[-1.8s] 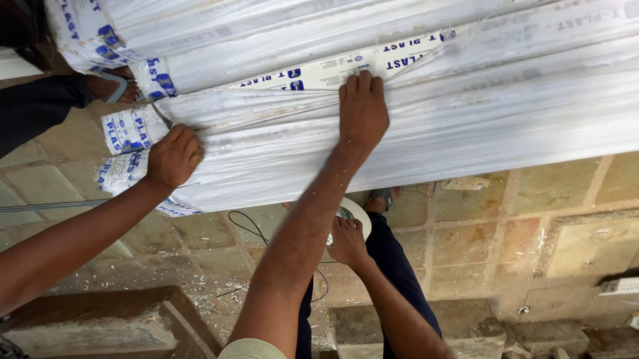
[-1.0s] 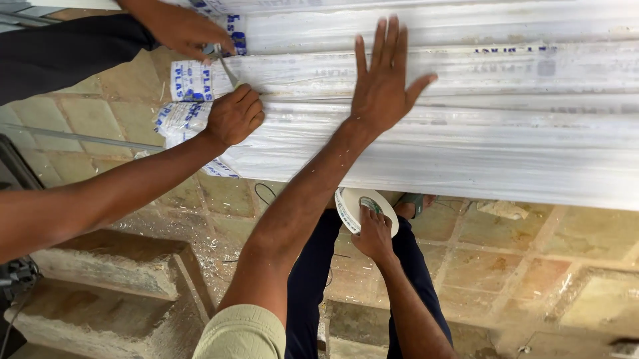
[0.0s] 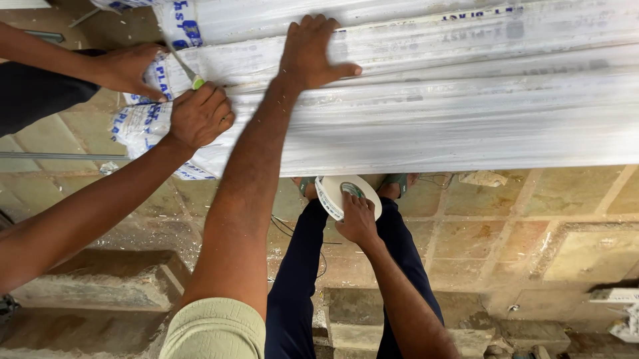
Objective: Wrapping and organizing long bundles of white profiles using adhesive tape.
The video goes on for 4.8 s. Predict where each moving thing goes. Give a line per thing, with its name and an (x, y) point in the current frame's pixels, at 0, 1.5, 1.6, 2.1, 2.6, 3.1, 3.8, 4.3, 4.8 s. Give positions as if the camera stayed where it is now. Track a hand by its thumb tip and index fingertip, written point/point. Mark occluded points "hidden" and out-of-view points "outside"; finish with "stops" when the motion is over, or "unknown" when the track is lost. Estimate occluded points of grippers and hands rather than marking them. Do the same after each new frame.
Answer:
roll of white printed adhesive tape: (347, 196) (353, 201) (356, 210) (326, 210) (339, 191) (336, 185) (327, 203) (346, 213) (353, 227)
left hand: (358, 76)/(335, 29) (373, 109)/(359, 58) (334, 113)/(308, 83) unknown
right hand: (341, 222)/(347, 190) (328, 225)/(339, 198) (334, 236)/(348, 214) (317, 240)/(328, 216) (315, 221)/(328, 198) (312, 214)/(321, 194) (304, 235)/(324, 214) (319, 245)/(337, 225) (331, 256)/(345, 232)

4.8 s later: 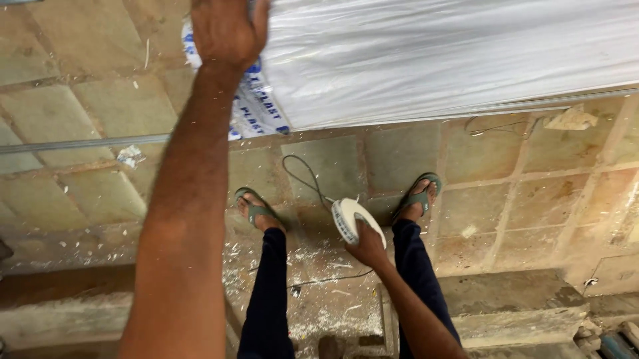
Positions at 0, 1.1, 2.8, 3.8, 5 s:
roll of white printed adhesive tape: (357, 223) (299, 185) (192, 331) (192, 331) hidden
right hand: (348, 245)/(357, 219) (293, 182)/(307, 178) (195, 297)/(205, 313) (379, 45)/(391, 53) (357, 33)/(380, 52)

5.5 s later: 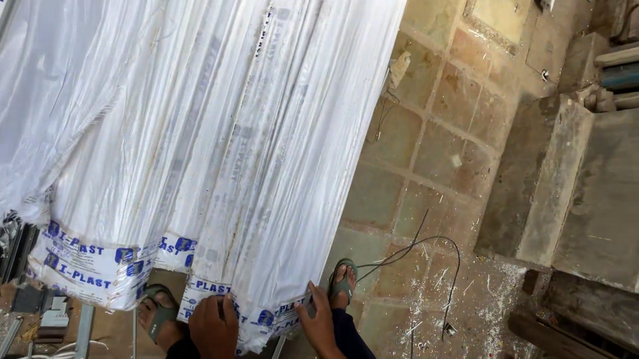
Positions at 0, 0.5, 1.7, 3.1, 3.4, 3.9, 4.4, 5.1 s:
wide white wrapped bundle of profiles: (312, 155) (312, 155) (319, 154) (324, 166) (195, 178) (99, 137) outside outside
left hand: (228, 295)/(224, 304) (226, 296)/(223, 309) (233, 305)/(221, 294) outside/(257, 346) outside outside unknown
right hand: (298, 304)/(311, 284) (307, 302)/(320, 279) (312, 289)/(289, 294) outside outside outside/(70, 292) outside outside/(218, 338)

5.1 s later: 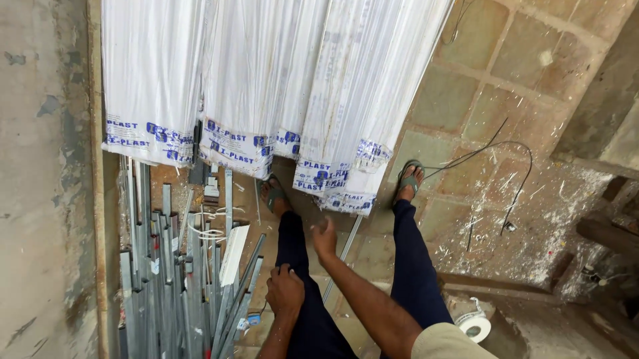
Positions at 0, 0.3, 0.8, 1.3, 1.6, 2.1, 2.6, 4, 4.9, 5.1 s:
left hand: (293, 271)/(287, 265) (289, 278)/(285, 271) (292, 284)/(288, 276) (333, 152)/(299, 142) (321, 151)/(298, 144) (321, 156)/(309, 145) (321, 151)/(308, 143) (363, 161)/(347, 143) (367, 157)/(331, 130) (365, 164)/(335, 136)
right hand: (311, 224)/(323, 213) (324, 168)/(352, 153) (333, 183)/(338, 168) (340, 295)/(340, 285) (347, 276)/(344, 267) (359, 273)/(357, 267) (358, 265)/(355, 255) (371, 238)/(376, 223) (379, 224)/(387, 206) (396, 160)/(392, 162)

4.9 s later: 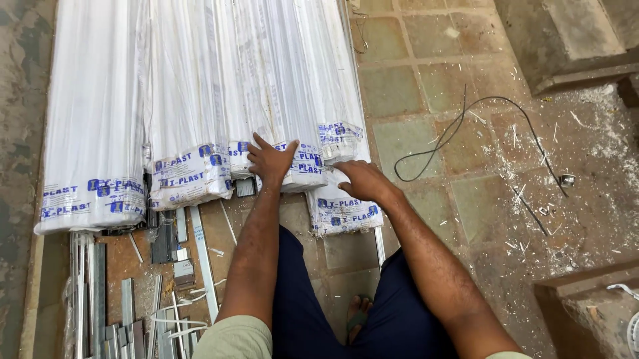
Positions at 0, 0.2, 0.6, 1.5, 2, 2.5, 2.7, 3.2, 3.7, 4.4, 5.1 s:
narrow white wrapped bundle of profiles: (275, 92) (275, 92) (283, 139) (280, 83) (279, 97) (279, 130) (279, 131) (284, 112) (291, 125) (287, 87) (293, 101)
left hand: (292, 139)/(249, 136) (299, 151)/(257, 141) (291, 151)/(250, 145) (288, 151)/(266, 145) (345, 175)/(332, 155) (302, 169)/(337, 155) (308, 177)/(320, 168) (284, 161)/(296, 163) (280, 159)/(297, 157) (297, 151)/(295, 151) (309, 152)/(284, 159)
right hand: (342, 187)/(336, 165) (347, 164)/(349, 172) (327, 165)/(316, 167) (321, 164)/(302, 160) (392, 151)/(397, 145) (288, 149)/(301, 114) (293, 145)/(303, 111) (299, 142)/(303, 114) (304, 139)/(308, 112) (323, 133)/(327, 109) (329, 129)/(331, 123)

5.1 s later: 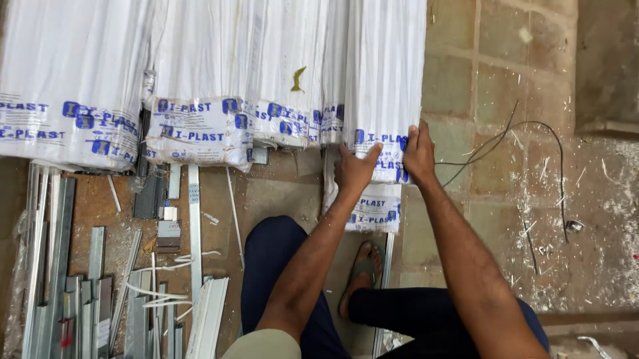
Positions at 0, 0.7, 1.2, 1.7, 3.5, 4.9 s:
narrow white wrapped bundle of profiles: (387, 90) (382, 103) (381, 127) (375, 148) (328, 149) (361, 89)
left hand: (382, 154)/(342, 149) (374, 154)/(346, 150) (374, 164)/(348, 156) (368, 164)/(351, 153) (308, 218)/(314, 185) (332, 143)/(324, 144)
right hand: (415, 136)/(413, 130) (410, 135)/(410, 126) (411, 141)/(413, 131) (407, 143)/(409, 134) (338, 166)/(347, 150) (381, 154)/(357, 148)

